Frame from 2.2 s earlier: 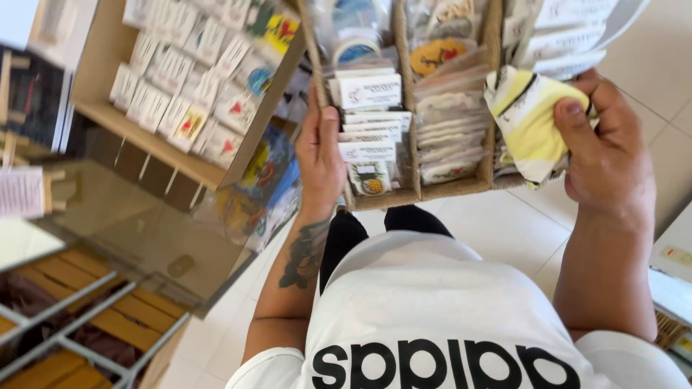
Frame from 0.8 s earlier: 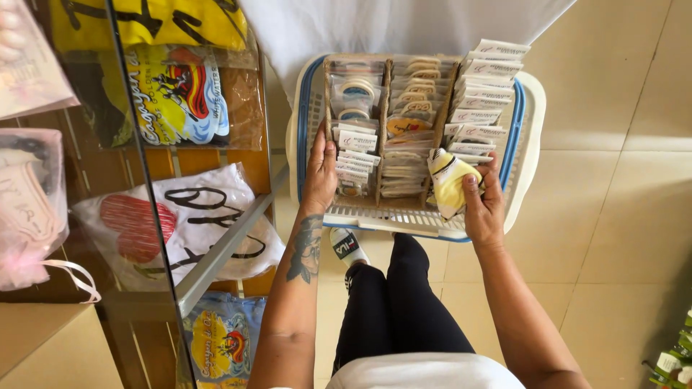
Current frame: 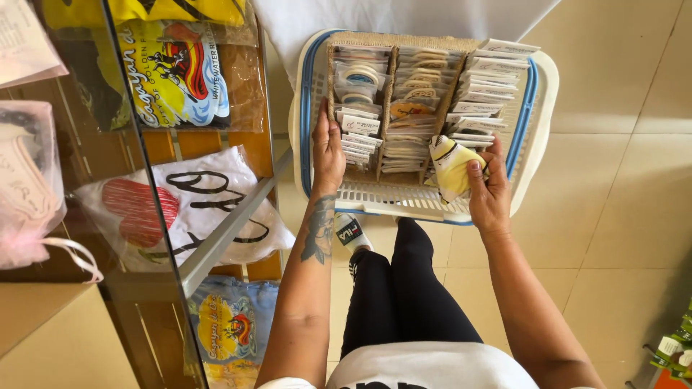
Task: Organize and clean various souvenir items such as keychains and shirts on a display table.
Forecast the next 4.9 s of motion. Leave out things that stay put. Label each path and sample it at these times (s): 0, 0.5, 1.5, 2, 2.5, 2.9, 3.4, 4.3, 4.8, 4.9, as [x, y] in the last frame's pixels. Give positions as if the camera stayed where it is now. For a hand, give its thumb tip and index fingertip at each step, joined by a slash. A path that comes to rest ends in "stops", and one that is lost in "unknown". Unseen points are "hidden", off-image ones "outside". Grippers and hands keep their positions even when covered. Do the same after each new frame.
divided cardboard tray of keychains: [416, 111] [408, 106] [666, 53] stops
yellow and white patterned cloth: [456, 166] [458, 156] [415, 150] [450, 124] [586, 185] [597, 307] [423, 202] [351, 94] outside outside
left hand: [333, 121]/[325, 97] [363, 129]/[337, 105] [395, 148]/[400, 138] [470, 163]/[421, 108] [525, 219]/[509, 177] [527, 360]/[568, 366] [427, 243]/[403, 215] [372, 149]/[328, 105] [325, 66]/[261, 4] [317, 44]/outside
right hand: [472, 163]/[470, 160] [481, 152]/[482, 140] [447, 152]/[448, 139] [448, 120]/[444, 101] [654, 149]/[637, 111] [667, 295]/[687, 296] [436, 252]/[421, 234] [379, 151]/[346, 116] [339, 69]/[301, 11] [328, 46]/outside

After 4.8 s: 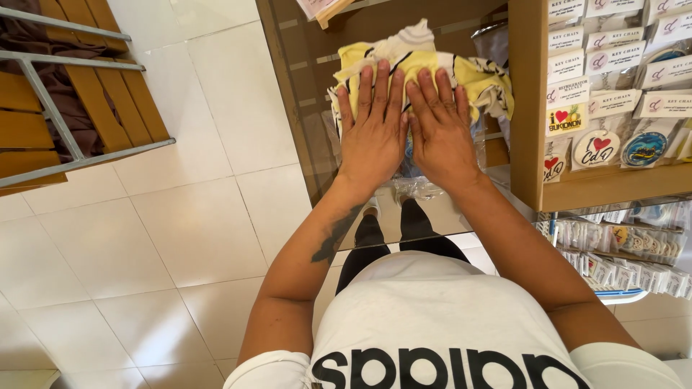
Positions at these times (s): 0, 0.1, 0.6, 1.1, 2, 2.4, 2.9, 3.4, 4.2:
yellow and white patterned cloth: [413, 73] [414, 63] [410, 64] [396, 138] [392, 181] [399, 139] [407, 77] [410, 28] [411, 148]
left hand: [406, 112]/[397, 71] [409, 101]/[397, 59] [405, 98]/[388, 60] [388, 168]/[372, 137] [390, 217]/[376, 186] [394, 175]/[381, 141] [402, 117]/[390, 77] [406, 72]/[391, 26] [408, 180]/[399, 145]
right hand: [412, 117]/[411, 84] [414, 104]/[411, 72] [406, 103]/[402, 72] [388, 174]/[385, 144] [389, 219]/[379, 193] [394, 177]/[384, 148] [400, 118]/[396, 82] [403, 76]/[407, 36] [407, 182]/[405, 153]

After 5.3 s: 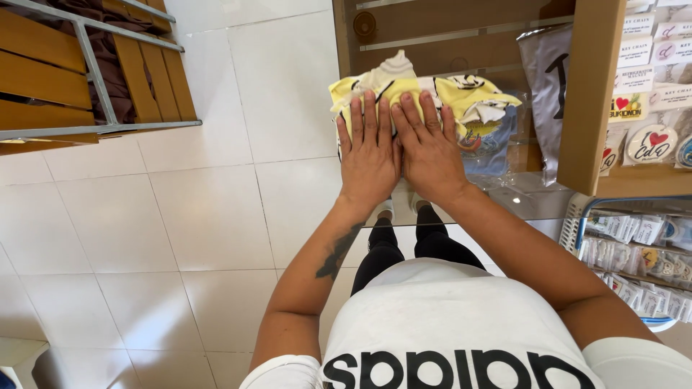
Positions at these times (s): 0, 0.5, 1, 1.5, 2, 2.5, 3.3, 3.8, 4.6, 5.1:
yellow and white patterned cloth: [413, 99] [415, 59] [452, 151] [470, 164] [483, 86] [489, 29] [472, 103] [454, 179] [436, 143] [440, 127]
left hand: [401, 137]/[386, 100] [401, 101]/[381, 62] [436, 188]/[429, 151] [458, 203]/[455, 166] [470, 132]/[468, 88] [477, 72]/[475, 26] [458, 147]/[450, 108] [436, 221]/[438, 189] [405, 181]/[420, 141] [402, 159]/[426, 120]
right hand: [397, 138]/[392, 105] [397, 105]/[399, 65] [440, 190]/[434, 159] [462, 184]/[485, 154] [476, 112]/[504, 73] [485, 48]/[515, 9] [468, 127]/[492, 93] [441, 201]/[466, 173] [417, 162]/[459, 142] [416, 141]/[459, 125]

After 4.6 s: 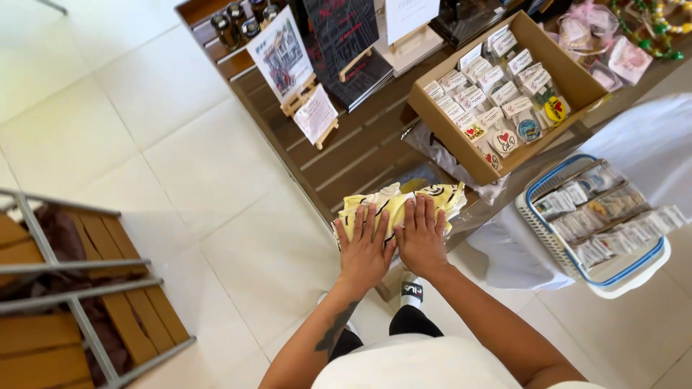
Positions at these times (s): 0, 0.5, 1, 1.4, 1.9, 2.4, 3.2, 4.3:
yellow and white patterned cloth: [398, 209] [393, 198] [403, 174] [404, 177] [383, 202] [408, 179] [428, 159] [417, 173]
left hand: [395, 242]/[387, 212] [384, 229]/[381, 198] [389, 200]/[393, 171] [381, 195]/[393, 169] [354, 217]/[370, 191] [381, 189]/[399, 169] [401, 168]/[419, 148] [386, 188]/[404, 163]
right hand: [395, 229]/[410, 201] [385, 217]/[403, 193] [394, 194]/[416, 174] [391, 194]/[418, 180] [362, 221]/[394, 209] [389, 193]/[419, 184] [408, 167]/[436, 165] [395, 183]/[426, 178]

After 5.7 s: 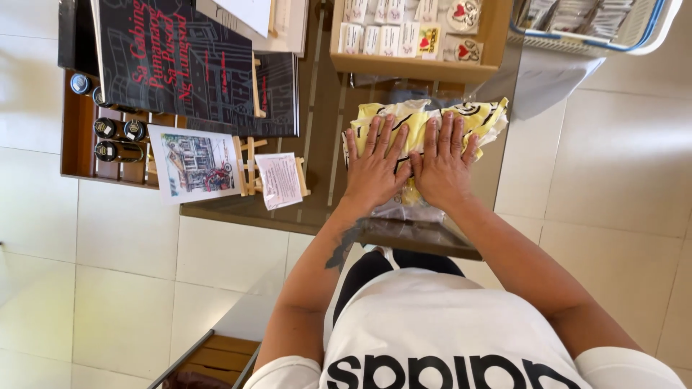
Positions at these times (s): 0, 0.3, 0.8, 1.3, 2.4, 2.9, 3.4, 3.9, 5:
yellow and white patterned cloth: [424, 126] [425, 108] [416, 156] [393, 202] [407, 110] [417, 107] [437, 178] [397, 170] [385, 142]
left hand: [406, 166]/[405, 127] [407, 146]/[405, 108] [396, 193]/[398, 156] [372, 237]/[377, 202] [392, 138]/[386, 106] [406, 131]/[398, 100] [424, 209]/[431, 175] [381, 206]/[381, 174] [376, 177]/[366, 147]
right hand: [411, 154]/[433, 121] [412, 133]/[433, 104] [404, 184]/[430, 154] [376, 227]/[402, 199] [397, 130]/[418, 102] [411, 131]/[428, 103] [431, 209]/[450, 179] [385, 204]/[395, 170] [376, 172]/[387, 141]

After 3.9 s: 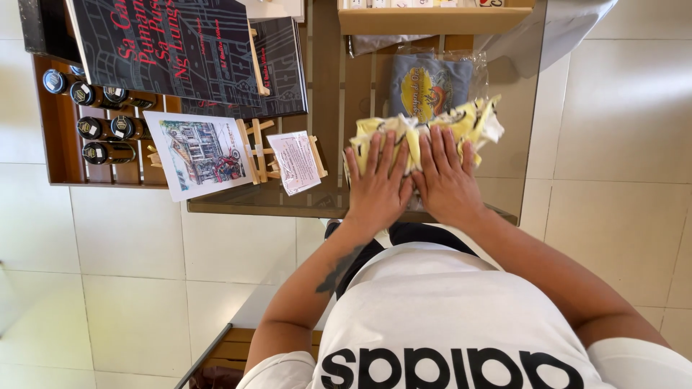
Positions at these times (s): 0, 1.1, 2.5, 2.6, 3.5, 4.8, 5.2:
yellow and white patterned cloth: [424, 136] [409, 105] [411, 132] [418, 139] [454, 164] [467, 154] [390, 134]
mini wooden easel with pink text card: [295, 162] [295, 162] [297, 163] [298, 162] [326, 133] [463, 59] [463, 59]
left hand: [409, 177]/[407, 142] [401, 146]/[387, 113] [329, 188]/[315, 195] [333, 184]/[321, 190] [339, 161]/[332, 158] [423, 138]/[423, 123] [393, 179]/[363, 142]
right hand: [413, 174]/[422, 136] [402, 140]/[411, 104] [391, 165]/[385, 135] [400, 171]/[392, 142] [438, 198]/[430, 169] [436, 187]/[434, 155] [375, 176]/[364, 147]

